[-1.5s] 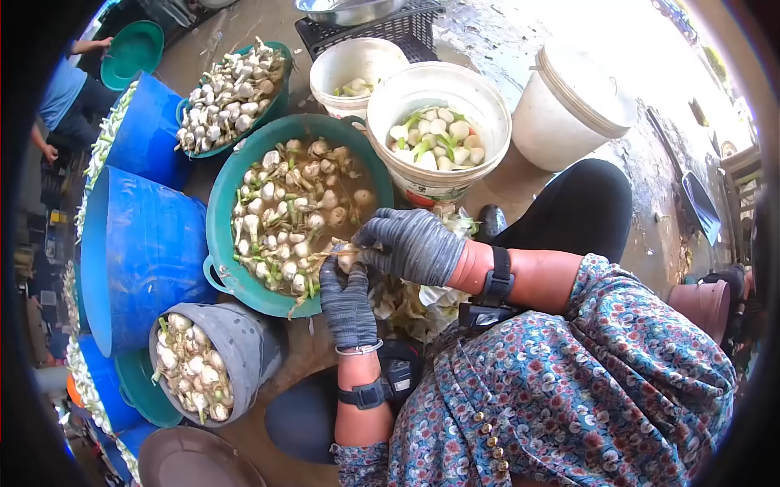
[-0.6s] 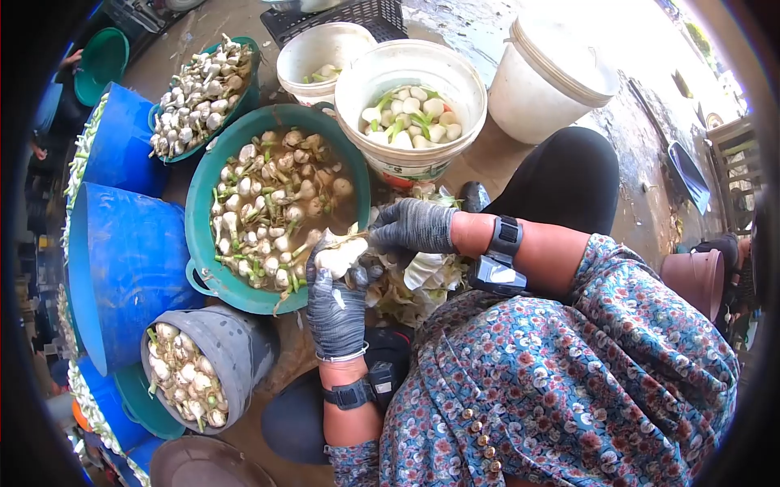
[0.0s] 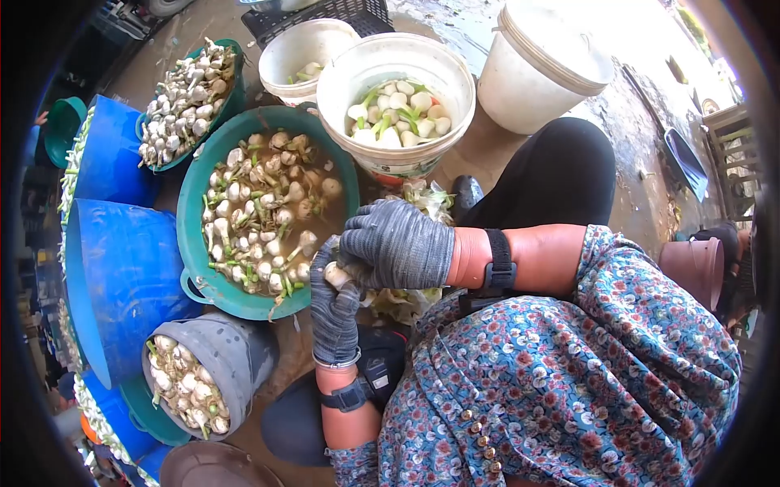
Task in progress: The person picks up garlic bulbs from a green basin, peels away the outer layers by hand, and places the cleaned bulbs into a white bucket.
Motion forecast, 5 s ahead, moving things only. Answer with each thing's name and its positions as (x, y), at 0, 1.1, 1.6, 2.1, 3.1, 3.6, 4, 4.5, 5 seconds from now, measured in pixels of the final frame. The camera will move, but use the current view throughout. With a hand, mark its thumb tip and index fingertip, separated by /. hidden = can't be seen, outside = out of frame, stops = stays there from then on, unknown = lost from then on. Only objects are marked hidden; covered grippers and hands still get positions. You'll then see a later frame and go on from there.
garlic bulb: (338, 274) (341, 283) (355, 270) (337, 264) hidden hidden hidden hidden hidden
garlic bulb: hidden hidden hidden hidden (307, 243) (322, 252) (326, 250) (325, 251) (335, 259)
left hand: (350, 276)/(331, 241) (362, 291)/(326, 251) (357, 281)/(343, 248) (345, 267)/(330, 241) (288, 284)/(271, 278) (332, 257)/(310, 241) (340, 257)/(317, 238) (324, 262)/(309, 243) (347, 267)/(322, 235)
right hand: (353, 269)/(355, 254) (356, 281)/(355, 266) (353, 237)/(367, 235) (352, 261)/(368, 285) (311, 262)/(304, 240) (337, 232)/(336, 223) (347, 240)/(345, 228) (337, 235)/(345, 233) (359, 239)/(345, 226)

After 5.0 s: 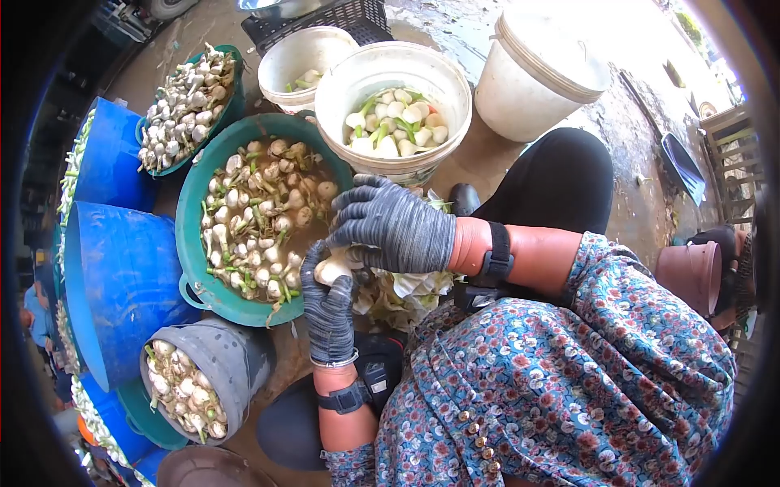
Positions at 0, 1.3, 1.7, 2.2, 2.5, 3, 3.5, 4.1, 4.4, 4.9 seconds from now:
garlic bulb: (331, 268) (306, 281) hidden hidden hidden hidden hidden hidden hidden hidden
garlic bulb: hidden hidden hidden (301, 274) (283, 278) (312, 259) (305, 267) (327, 271) stops
left hand: (344, 275)/(319, 244) (314, 280)/(295, 260) (259, 302)/(243, 288) (243, 320)/(235, 309) (272, 297)/(289, 284) (318, 262)/(299, 255) (296, 279)/(296, 252) (325, 271)/(326, 242) (340, 273)/(324, 246) (341, 277)/(310, 250)
right hand: (355, 249)/(342, 236) (362, 259)/(360, 234) (379, 83)/(379, 69) (309, 278)/(316, 265) (302, 273)/(292, 261) (335, 248)/(337, 238) (362, 191)/(365, 190) (346, 260)/(346, 247) (340, 248)/(345, 241) (340, 261)/(341, 249)

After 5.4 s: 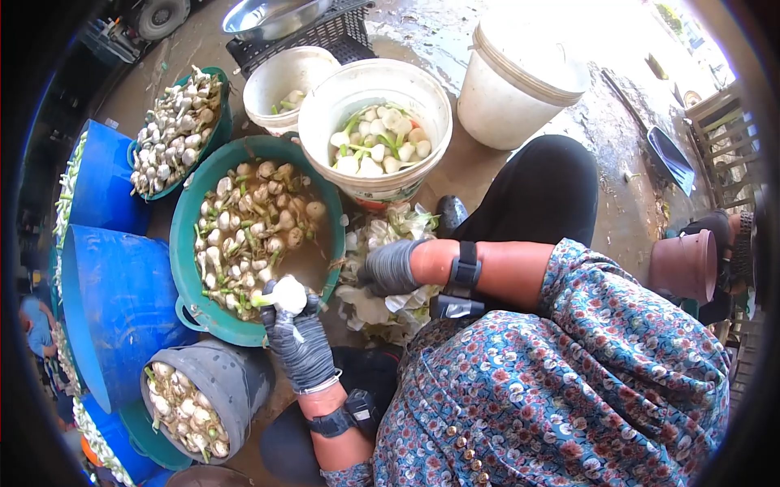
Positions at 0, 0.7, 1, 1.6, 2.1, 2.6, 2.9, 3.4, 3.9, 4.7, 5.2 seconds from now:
garlic bulb: hidden hidden hidden (288, 289) (313, 268) (312, 277) (308, 277) (312, 285) (323, 290) (325, 295) (331, 294)
left hand: (282, 303)/(270, 280) (234, 341)/(226, 328) (238, 340)/(231, 328) (289, 298)/(281, 287) (321, 275)/(304, 260) (314, 288)/(299, 265) (310, 286)/(294, 271) (307, 294)/(298, 268) (331, 290)/(314, 265) (332, 298)/(313, 273) (342, 299)/(319, 274)
right hand: (371, 297)/(370, 284) (274, 219)/(278, 189) (270, 282)/(293, 279) (299, 307)/(267, 270) (336, 266)/(333, 248) (338, 238)/(345, 237) (328, 265)/(327, 256) (350, 212)/(353, 209) (342, 282)/(336, 266) (326, 281)/(327, 275) (327, 278)/(331, 267)

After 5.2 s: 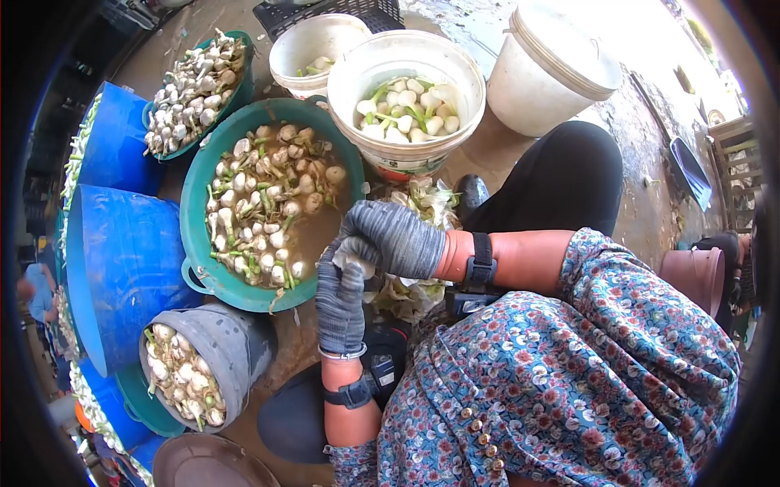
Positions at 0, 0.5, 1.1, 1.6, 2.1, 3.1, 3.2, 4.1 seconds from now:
garlic bulb: (351, 259) (358, 258) (400, 112) hidden hidden hidden hidden hidden
large round garlic bulb: (335, 174) (335, 174) (335, 174) (330, 208) (325, 247) (337, 250) (335, 252) (351, 256)
left hand: (362, 266)/(339, 238) (357, 265)/(355, 236) (292, 264)/(271, 250) (272, 277)/(262, 267) (315, 254)/(297, 239) (334, 265)/(317, 233) (329, 267)/(318, 234) (365, 264)/(341, 229)
right hand: (349, 242)/(354, 231) (374, 209)/(381, 207) (397, 100)/(373, 127) (326, 184)/(317, 172) (301, 227)/(304, 240) (360, 207)/(364, 206) (364, 205)/(366, 197) (357, 237)/(353, 224)

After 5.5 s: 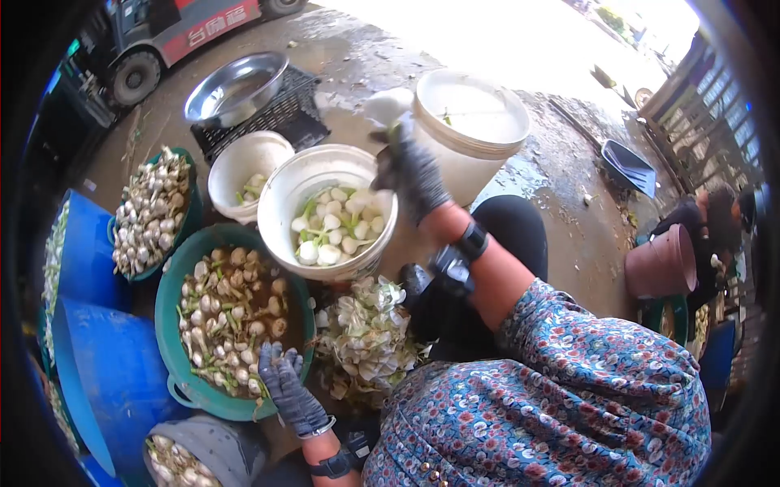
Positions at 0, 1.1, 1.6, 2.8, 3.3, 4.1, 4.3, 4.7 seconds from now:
large garlic bulb with long green stem: (278, 326) (259, 362) (275, 361) (287, 368) (297, 375) (320, 385) (317, 381) (305, 373)
left hand: (284, 357)/(268, 340) (262, 388)/(253, 381) (289, 363)/(269, 355) (292, 376)/(267, 354) (295, 384)/(288, 350) (332, 395)/(290, 355) (331, 393)/(288, 356) (319, 375)/(297, 358)
right hand: (386, 146)/(367, 142) (261, 362)/(261, 345) (288, 350)/(288, 341) (307, 297)/(312, 291) (311, 361)/(305, 351) (308, 368)/(306, 359) (306, 356)/(306, 348) (320, 367)/(312, 352)

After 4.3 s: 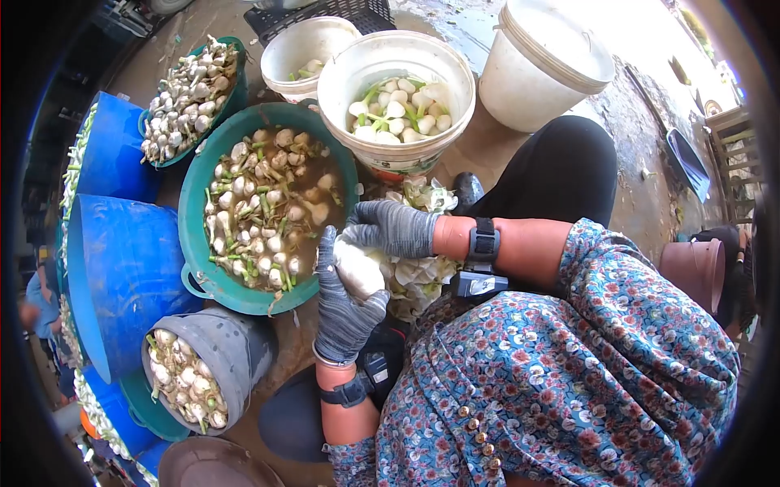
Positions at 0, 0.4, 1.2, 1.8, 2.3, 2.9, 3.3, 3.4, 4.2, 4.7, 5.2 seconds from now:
large garlic bulb with long green stem: (360, 270) (348, 259) (347, 256) (349, 247) (342, 248) (331, 247) (358, 248) (368, 251) (349, 246) hidden hidden
left hand: (374, 286)/(335, 232) (363, 264)/(340, 241) (365, 270)/(337, 230) (359, 259)/(334, 230) (343, 271)/(326, 230) (328, 271)/(313, 231) (369, 265)/(339, 231) (374, 263)/(346, 232) (304, 246)/(306, 241) (299, 260)/(301, 255) (282, 272)/(283, 265)
right hand: (350, 240)/(351, 232) (366, 254)/(360, 236) (409, 218)/(412, 204) (371, 227)/(362, 214) (384, 194)/(391, 188) (368, 209)/(372, 209) (360, 205)/(367, 199) (361, 195)/(370, 193) (380, 238)/(371, 219) (375, 47)/(364, 56) (324, 227)/(312, 216)

